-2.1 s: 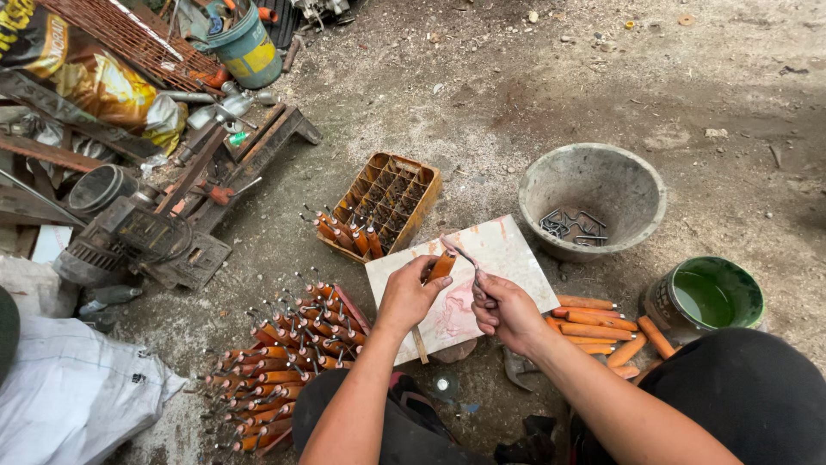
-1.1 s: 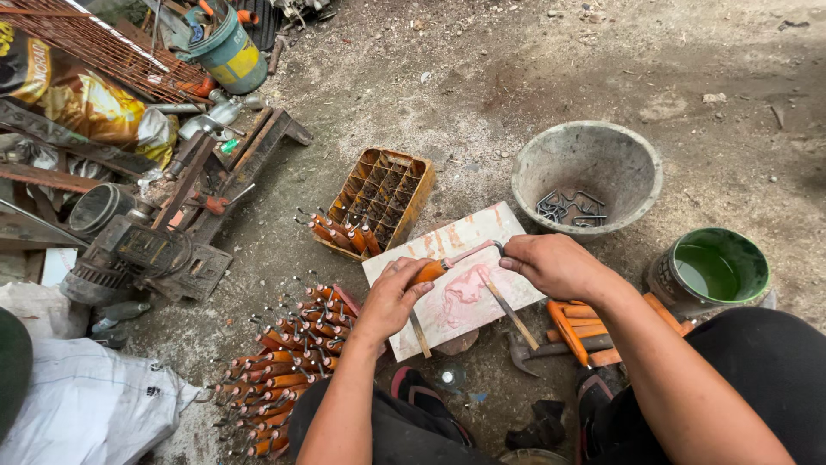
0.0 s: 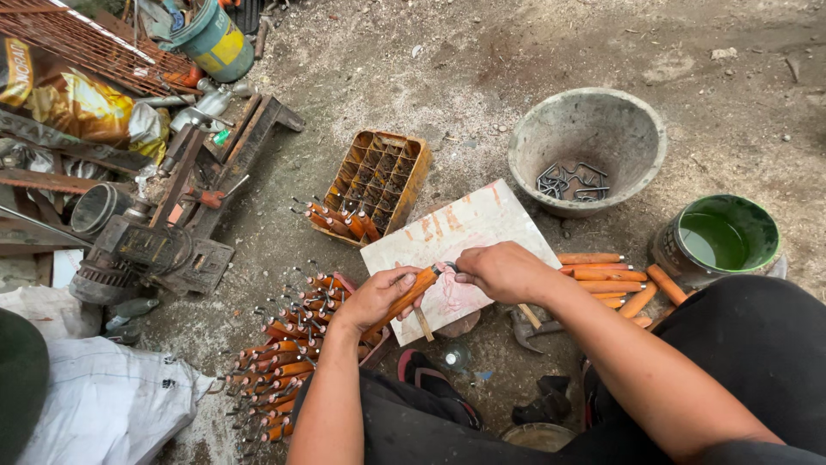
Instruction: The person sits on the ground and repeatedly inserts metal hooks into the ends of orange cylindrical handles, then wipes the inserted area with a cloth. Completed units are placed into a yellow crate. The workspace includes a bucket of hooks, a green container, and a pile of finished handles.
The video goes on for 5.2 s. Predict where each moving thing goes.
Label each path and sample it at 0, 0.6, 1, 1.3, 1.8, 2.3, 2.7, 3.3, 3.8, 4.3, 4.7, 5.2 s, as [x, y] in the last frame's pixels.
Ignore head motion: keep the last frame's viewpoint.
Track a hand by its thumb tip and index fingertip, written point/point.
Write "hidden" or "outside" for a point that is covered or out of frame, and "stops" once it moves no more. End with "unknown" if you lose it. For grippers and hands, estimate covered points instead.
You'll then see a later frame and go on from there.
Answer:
orange cylindrical handle: [410, 292] [405, 294] [411, 284] [410, 281] [400, 283] [409, 258] [409, 254] [416, 262] [411, 252] [410, 257] [414, 277] [411, 283]
bent metal hook: [448, 266] [451, 253] [451, 251] [447, 252] [457, 235] [456, 239] [456, 246] [454, 242] [461, 242] [465, 230] [463, 247] [441, 265]
left hand: [413, 278]/[428, 280] [412, 283]/[424, 283] [412, 270]/[425, 274] [412, 263]/[427, 276] [416, 281]/[418, 274] [418, 266]/[420, 253] [424, 260]/[416, 244] [430, 257]/[427, 249] [425, 256]/[415, 245] [417, 258]/[419, 252] [423, 273]/[428, 273] [418, 272]/[424, 279]
right hand: [459, 281]/[471, 275] [471, 266]/[477, 260] [465, 267]/[475, 262] [459, 268]/[469, 263] [480, 245]/[489, 241] [472, 255]/[475, 274] [469, 263]/[469, 280] [460, 264]/[458, 281] [472, 263]/[464, 273] [479, 251]/[483, 252] [478, 266]/[491, 261] [447, 281]/[459, 277]

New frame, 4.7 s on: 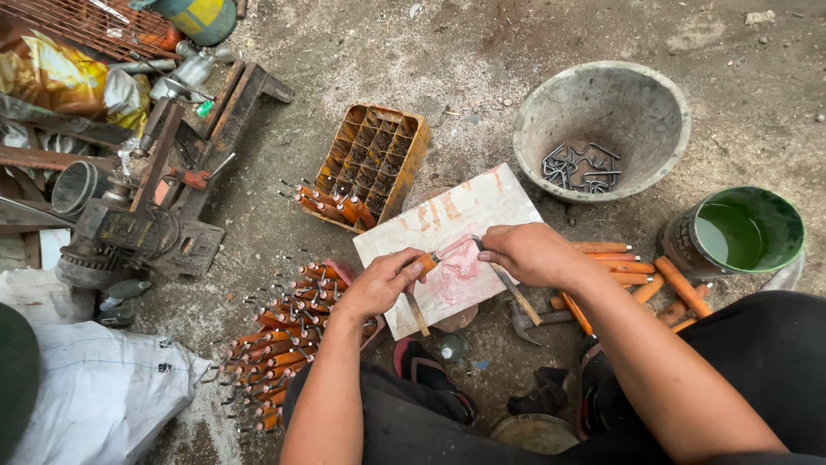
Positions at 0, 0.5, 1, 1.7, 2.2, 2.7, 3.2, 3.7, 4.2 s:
orange cylindrical handle: [413, 270] [410, 276] [396, 287] [402, 274] [400, 274] [388, 254] [394, 244] stops
bent metal hook: [465, 239] [442, 258] [433, 258] [436, 247] [433, 252] [458, 215] [444, 223] [457, 217] [443, 223]
left hand: [422, 266]/[428, 264] [417, 265]/[424, 270] [413, 272]/[421, 267] [408, 270]/[417, 261] [412, 277]/[419, 272] [404, 263]/[398, 240] [411, 253]/[404, 230] [408, 248]/[399, 226] [416, 248]/[404, 225]
right hand: [481, 260]/[495, 253] [448, 275]/[461, 270] [440, 274]/[447, 266] [451, 265]/[461, 258] [448, 261]/[455, 257] [481, 232]/[493, 230] [466, 240]/[469, 260] [475, 237]/[490, 242] [463, 240]/[465, 260]

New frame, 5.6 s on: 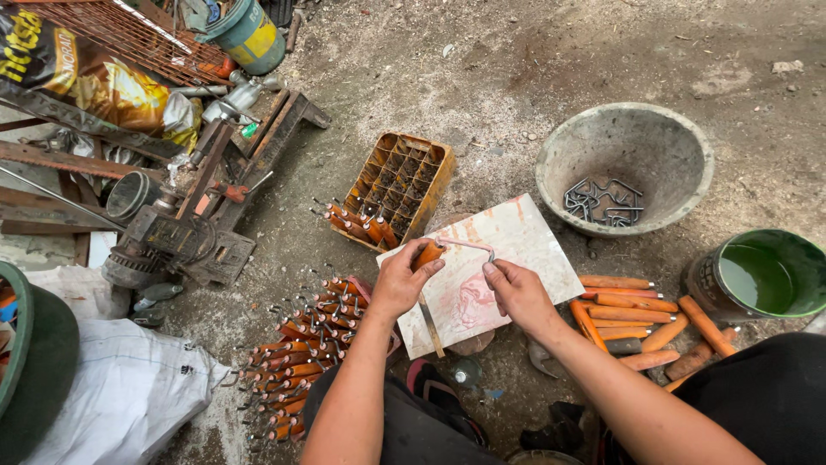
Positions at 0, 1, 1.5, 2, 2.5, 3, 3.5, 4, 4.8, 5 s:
orange cylindrical handle: [427, 256] [440, 285] [428, 284] [426, 290] [430, 288] [444, 287] [479, 276] [489, 322] stops
bent metal hook: [475, 247] [482, 267] [451, 274] [458, 270] [457, 268] [446, 222] [442, 208] [443, 238] [456, 241] [453, 243]
left hand: [443, 264]/[430, 244] [448, 292]/[450, 286] [436, 283]/[438, 295] [434, 296]/[437, 293] [433, 278]/[445, 280] [447, 266]/[447, 253] [471, 262]/[426, 212] [489, 294]/[460, 249] [506, 304]/[483, 256] [506, 304]/[481, 256]
right hand: [486, 267]/[490, 288] [501, 284]/[507, 280] [464, 289]/[471, 284] [475, 282]/[481, 275] [476, 284]/[481, 278] [482, 243]/[508, 192] [474, 273]/[468, 282] [501, 292]/[473, 317] [506, 302]/[483, 313] [501, 309]/[484, 306]

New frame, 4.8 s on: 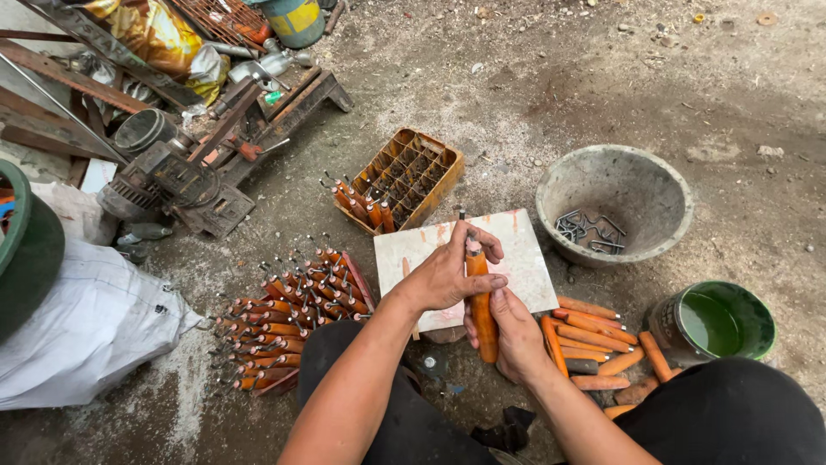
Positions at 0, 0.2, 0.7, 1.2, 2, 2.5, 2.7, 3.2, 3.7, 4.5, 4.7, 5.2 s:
orange cylindrical handle: [481, 304] [481, 307] [477, 313] [479, 315] [470, 282] [468, 264] [472, 262] [473, 265] [469, 272] [425, 247] [422, 248] [409, 257]
bent metal hook: [466, 225] [464, 225] [458, 227] [461, 227] [471, 206] [474, 224] [479, 224] [483, 226] [483, 233] [425, 215] [422, 218] [408, 214]
left hand: [501, 286]/[487, 244] [501, 286]/[486, 243] [494, 283]/[474, 239] [497, 294]/[482, 243] [498, 266]/[472, 208] [488, 269]/[474, 221] [492, 270]/[479, 222] [489, 275]/[482, 225] [482, 283]/[484, 231] [443, 246]/[421, 204] [439, 247]/[419, 205] [435, 240]/[405, 209]
right hand: [499, 289]/[475, 296] [494, 293]/[477, 290] [487, 300]/[467, 298] [495, 291]/[468, 293] [497, 270]/[480, 263] [496, 271]/[492, 241] [495, 271]/[489, 245] [490, 277]/[490, 243] [504, 273]/[489, 254] [490, 320]/[482, 301] [488, 327]/[489, 297] [488, 322]/[488, 304]

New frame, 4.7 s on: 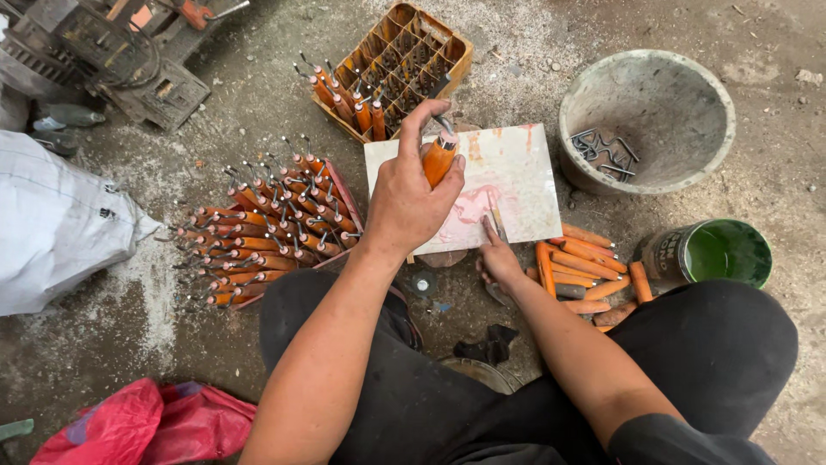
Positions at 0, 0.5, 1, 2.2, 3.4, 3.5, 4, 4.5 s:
orange cylindrical handle: [438, 163] [426, 175] [458, 197] [481, 247] [494, 207] [490, 217] [480, 227] [416, 195]
bent metal hook: [441, 121] [430, 115] [448, 104] [458, 141] [502, 116] [505, 123] [524, 218] [537, 157]
left hand: [460, 163]/[439, 103] [460, 153]/[428, 107] [489, 144]/[458, 96] [514, 193]/[469, 131] [530, 199]/[513, 185] [519, 197]/[506, 190] [507, 247]/[488, 224] [432, 212]/[423, 195]
right hand: [483, 248]/[487, 217] [485, 244]/[486, 225] [488, 203]/[455, 193] [494, 242]/[462, 225] [505, 244]/[509, 193] [520, 223]/[529, 190] [527, 235]/[541, 225] [564, 180]/[575, 184]

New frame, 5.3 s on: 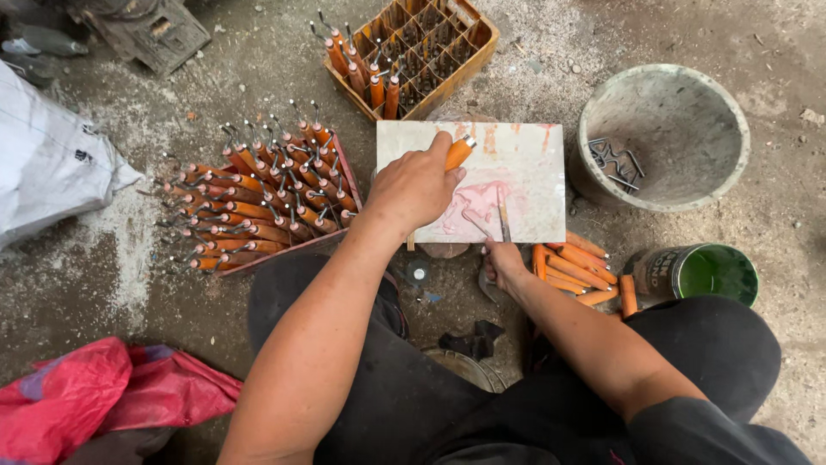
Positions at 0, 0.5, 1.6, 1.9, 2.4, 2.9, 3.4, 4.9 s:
orange cylindrical handle: [454, 156] [448, 145] [512, 149] [501, 153] [503, 170] [492, 175] [471, 151] [505, 146]
bent metal hook: [476, 225] [483, 205] [559, 154] [577, 156] [560, 166] [546, 169] [568, 139] [566, 144]
left hand: [460, 175]/[444, 154] [462, 157]/[438, 131] [531, 169]/[509, 145] [519, 171]/[504, 143] [516, 189]/[508, 161] [501, 178]/[498, 171] [479, 159]/[483, 138] [522, 159]/[513, 128]
right hand: [487, 241]/[486, 255] [496, 219]/[500, 231] [574, 181]/[558, 207] [592, 180]/[587, 202] [563, 191]/[572, 196] [550, 191]/[563, 191] [598, 165]/[603, 169] [577, 174]/[564, 203]

